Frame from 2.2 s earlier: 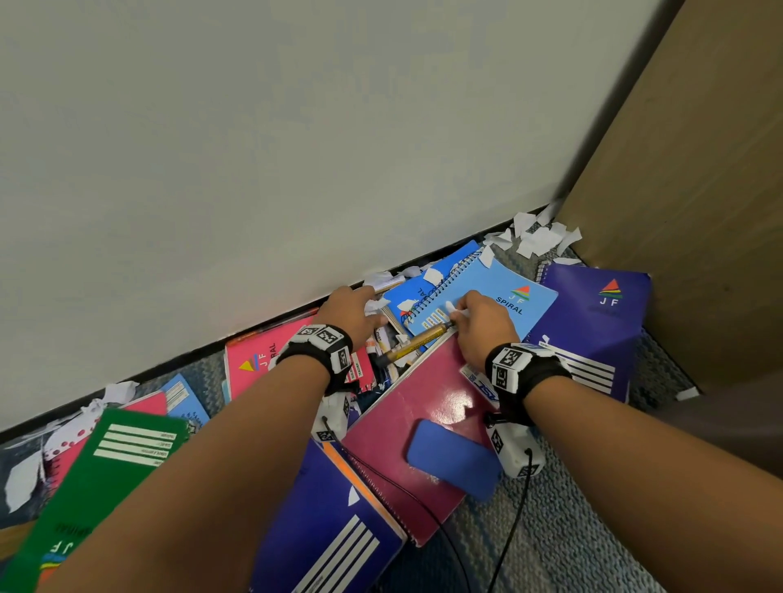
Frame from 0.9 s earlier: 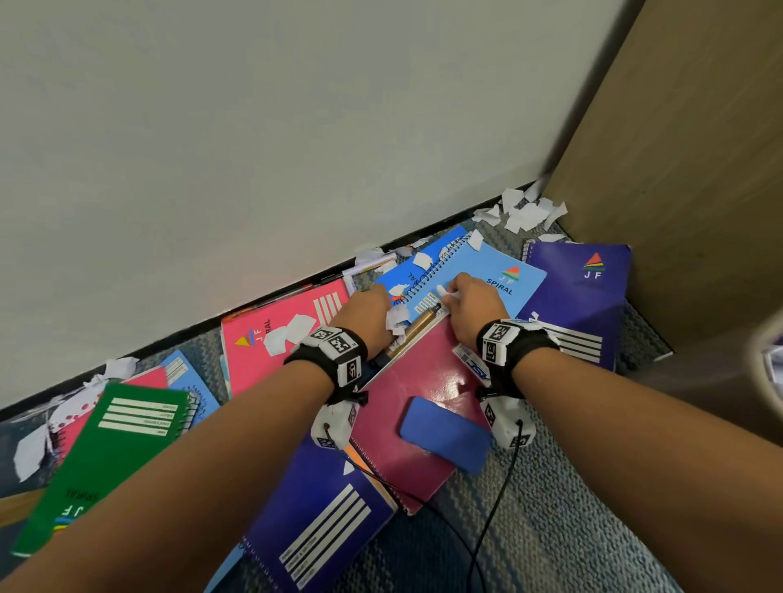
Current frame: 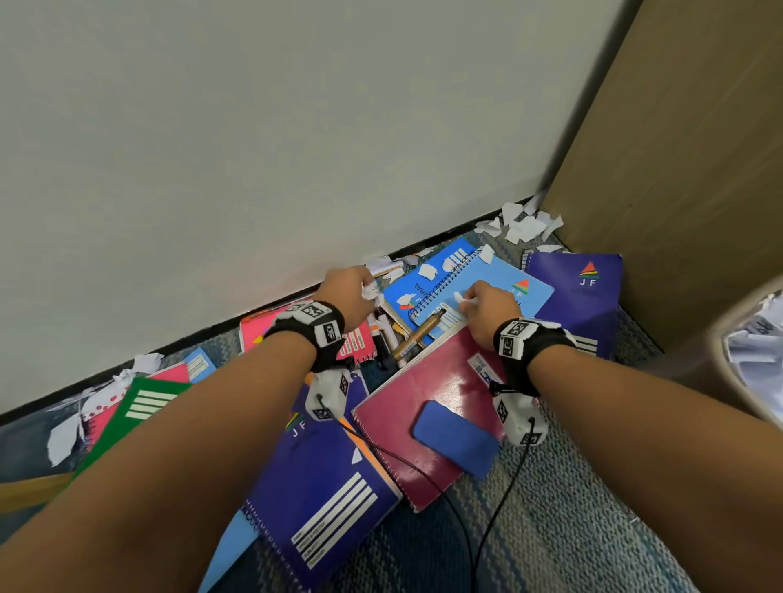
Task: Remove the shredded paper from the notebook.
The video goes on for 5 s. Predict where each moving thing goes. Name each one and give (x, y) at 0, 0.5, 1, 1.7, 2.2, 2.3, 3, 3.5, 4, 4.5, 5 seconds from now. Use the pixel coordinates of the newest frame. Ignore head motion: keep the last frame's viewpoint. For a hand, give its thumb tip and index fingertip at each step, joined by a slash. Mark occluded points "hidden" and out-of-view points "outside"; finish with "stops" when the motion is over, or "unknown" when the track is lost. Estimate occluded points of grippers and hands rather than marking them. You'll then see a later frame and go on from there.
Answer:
bunch of white paper scraps: (371, 291) (414, 213) outside outside hidden hidden hidden hidden hidden hidden hidden
small white paper scrap: (461, 298) (451, 228) outside hidden hidden hidden hidden hidden hidden hidden hidden
pile of torn white paper: (522, 225) (522, 225) (522, 225) (522, 225) (522, 225) (522, 225) (522, 225) (522, 225) (523, 218) (518, 222) (500, 244)
left hand: (375, 297)/(370, 287) (419, 213)/(411, 199) outside outside outside outside (422, 260)/(430, 256) (457, 312)/(459, 281) (458, 308)/(454, 284) (460, 307)/(457, 280) (453, 320)/(452, 298)
right hand: (463, 297)/(470, 300) (466, 229)/(468, 225) outside outside outside outside (502, 194)/(513, 207) (489, 223)/(527, 211) (482, 243)/(507, 226) (485, 214)/(523, 204) (488, 253)/(493, 242)

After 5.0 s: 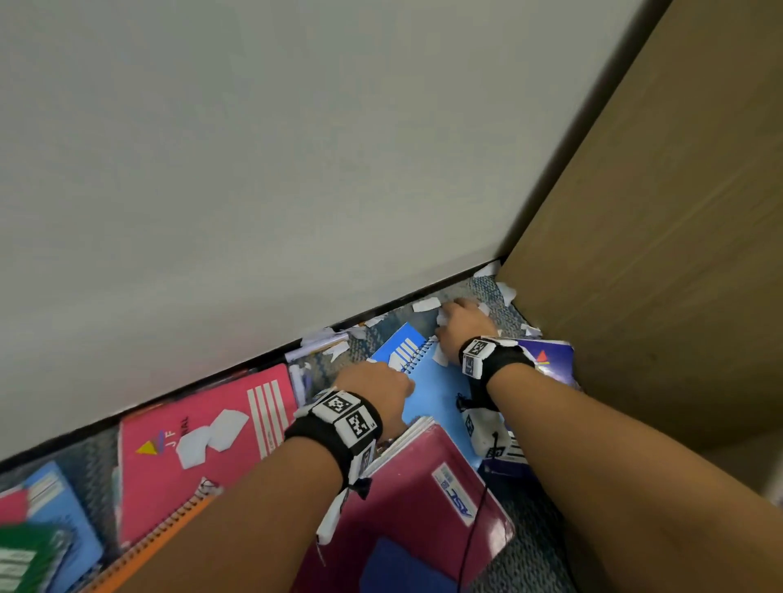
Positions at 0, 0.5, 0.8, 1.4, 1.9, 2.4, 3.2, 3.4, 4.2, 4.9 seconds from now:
pile of torn white paper: (455, 314) (450, 316) (449, 314) (451, 314) (452, 309) (454, 311) (445, 322) (414, 313) (435, 321) (440, 325)
left hand: (406, 417)/(405, 385) (336, 353)/(348, 321) (306, 364)/(312, 353) (335, 350)/(362, 329) (333, 361)/(349, 345) (349, 347)/(375, 322) (341, 351)/(362, 335) (340, 357)/(361, 338) (402, 322)/(409, 310) (421, 324)/(421, 328)
right hand: (443, 325)/(447, 310) (452, 308)/(472, 287) (451, 324)/(461, 306) (456, 311)/(470, 289) (449, 314)/(463, 295) (454, 300)/(472, 285) (443, 312)/(453, 294) (423, 317)/(426, 302) (449, 329)/(452, 307) (442, 331)/(440, 326)

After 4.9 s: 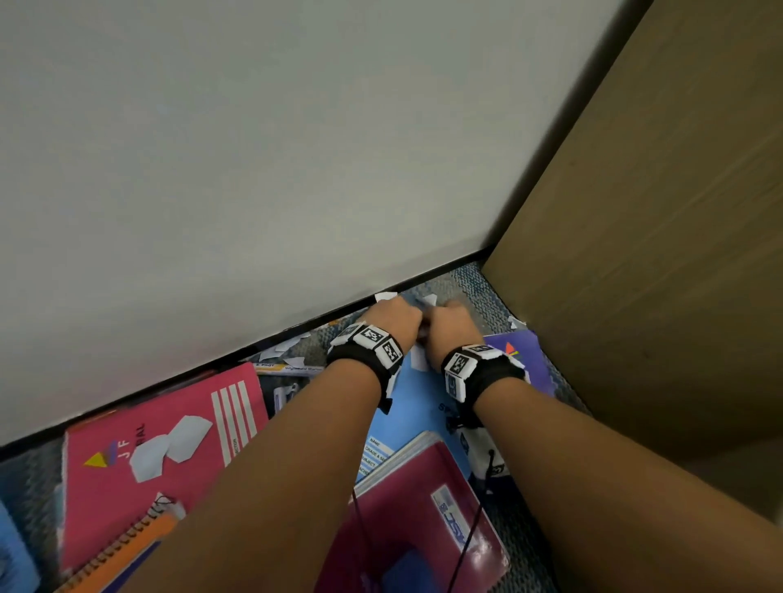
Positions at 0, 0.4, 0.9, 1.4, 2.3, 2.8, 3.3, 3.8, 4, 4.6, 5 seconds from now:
pile of torn white paper: (425, 320) (404, 340) (404, 260) outside hidden hidden hidden hidden hidden hidden hidden
handful of white paper bits: hidden hidden (381, 334) (381, 334) (381, 334) (381, 334) (381, 334) (364, 354) (386, 319) (394, 315) (400, 313)
left hand: (404, 320)/(404, 323) (385, 335)/(381, 334) (402, 265)/(396, 272) outside outside (347, 427)/(357, 397) (363, 476)/(358, 462) (338, 360)/(360, 344) (370, 362)/(394, 342) (364, 335)/(371, 332) (373, 325)/(394, 311)
right hand: (426, 327)/(424, 321) (413, 343)/(407, 345) (421, 265)/(423, 259) outside outside (427, 336)/(433, 344) (441, 419)/(444, 394) (397, 383)/(408, 394) (431, 346)/(437, 356) (441, 359)/(425, 329) (436, 365)/(419, 347)

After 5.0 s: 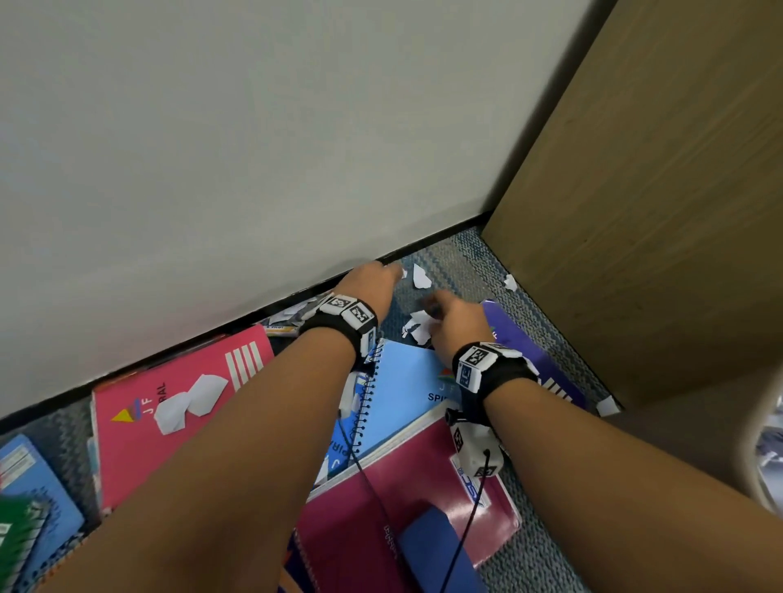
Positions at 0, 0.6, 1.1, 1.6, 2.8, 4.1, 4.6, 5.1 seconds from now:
handful of white paper bits: (403, 274) (411, 279) (412, 279) (409, 277) (308, 313) (318, 317) (322, 297) (438, 302)
small bunch of white paper scraps: (421, 325) (413, 331) (475, 298) (502, 287) (497, 284) (467, 284) (466, 272) (450, 231)
left hand: (376, 288)/(397, 275) (384, 286)/(388, 277) (390, 282)/(400, 266) (395, 291)/(402, 289) (281, 322)/(290, 318) (317, 336)/(316, 332) (308, 320)/(311, 321) (310, 298)/(307, 294)
right hand: (438, 324)/(422, 308) (426, 332)/(414, 324) (491, 299)/(484, 292) (513, 281)/(507, 286) (504, 294)/(513, 282) (478, 285)/(474, 287) (473, 271)/(461, 273) (465, 225)/(451, 232)

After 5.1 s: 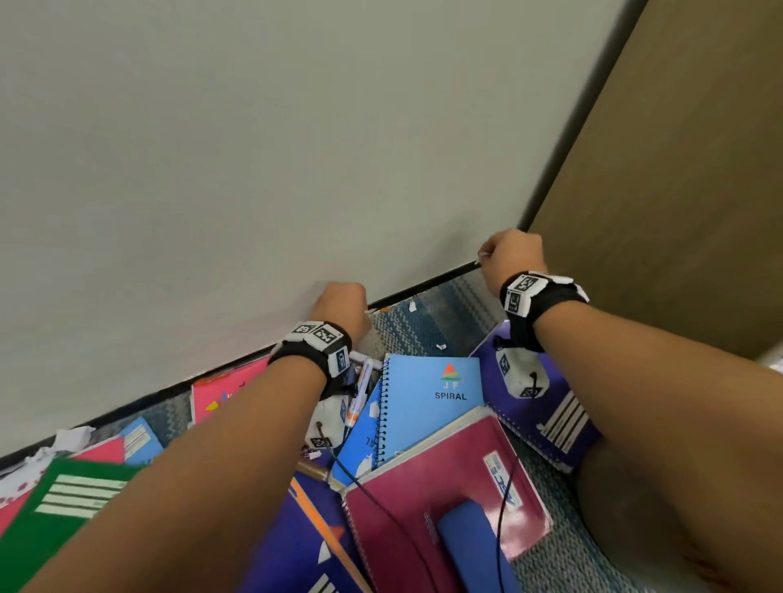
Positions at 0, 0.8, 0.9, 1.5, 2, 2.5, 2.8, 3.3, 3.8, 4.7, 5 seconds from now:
handful of white paper bits: (466, 316) outside outside hidden hidden hidden hidden hidden hidden hidden hidden
small bunch of white paper scraps: (481, 259) outside outside outside hidden hidden hidden hidden hidden hidden hidden
tiny white paper bit: (412, 306) (412, 306) (412, 306) (412, 306) (412, 306) (412, 306) (421, 299) (447, 348) (438, 341) (423, 329) (413, 338)
torn white paper piece: hidden hidden hidden hidden (490, 370) (490, 370) (491, 373) (507, 378) hidden hidden hidden
left hand: (363, 314)/(360, 311) outside outside outside (524, 288)/(522, 292) (397, 337)/(402, 331) (414, 333)/(429, 312) (433, 338)/(445, 339) (440, 345)/(444, 341) (415, 323)/(412, 320) (402, 334)/(401, 331)
right hand: (493, 253)/(482, 260) outside outside outside (720, 201)/(700, 221) (497, 363)/(506, 359) (498, 401)/(481, 379) (512, 383)/(512, 375) (572, 385)/(604, 403) (581, 384)/(603, 374) (569, 359)/(566, 350)

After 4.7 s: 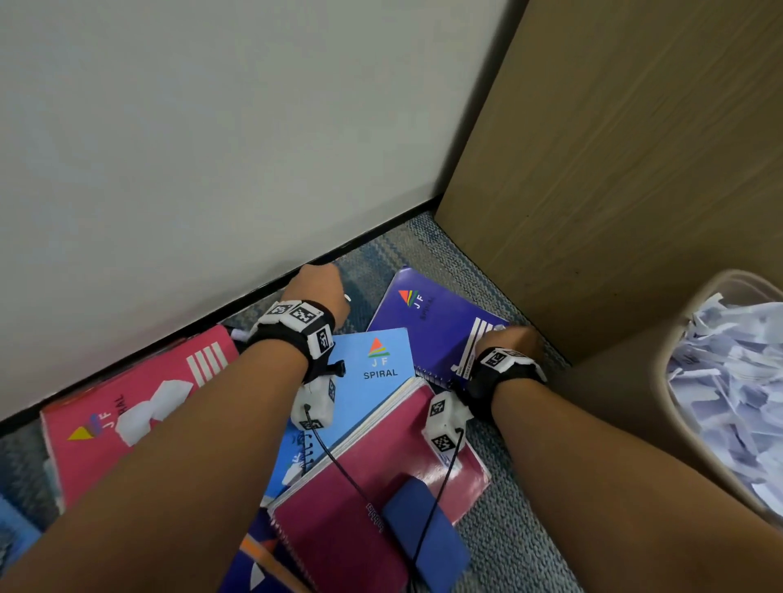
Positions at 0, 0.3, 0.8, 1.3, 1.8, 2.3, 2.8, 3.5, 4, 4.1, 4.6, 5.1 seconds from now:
tiny white paper bit: (346, 298) (335, 312) (335, 285) (665, 222) outside hidden hidden hidden hidden hidden hidden hidden
torn white paper piece: hidden hidden (444, 247) (702, 252) (778, 318) hidden hidden hidden hidden hidden hidden hidden
flat white paper scrap: (135, 423) (135, 423) (135, 423) (135, 423) (135, 423) (135, 423) (135, 423) (135, 423) (170, 432) (167, 430) (150, 436) (21, 446)
flat white paper scrap: (170, 399) (170, 399) (170, 399) (170, 399) (170, 399) (170, 399) (170, 399) (170, 399) (170, 399) (170, 399) (170, 408) (192, 402)
left hand: (337, 294)/(333, 290) (322, 309)/(320, 305) (325, 280)/(327, 279) (655, 212)/(636, 213) outside (526, 256)/(517, 255) (66, 481)/(78, 462) (116, 469)/(121, 469) (153, 446)/(168, 440) (151, 441)/(163, 435) (156, 444)/(158, 404) outside/(35, 429)
right hand: (508, 337)/(526, 325) (498, 316)/(494, 306) (467, 264)/(457, 248) (763, 267)/outside outside (679, 224)/(688, 245) (292, 413)/(287, 395) (286, 428)/(287, 393) (290, 387)/(292, 397) (276, 367)/(280, 376) (191, 413)/(188, 415) (174, 404)/(169, 385)

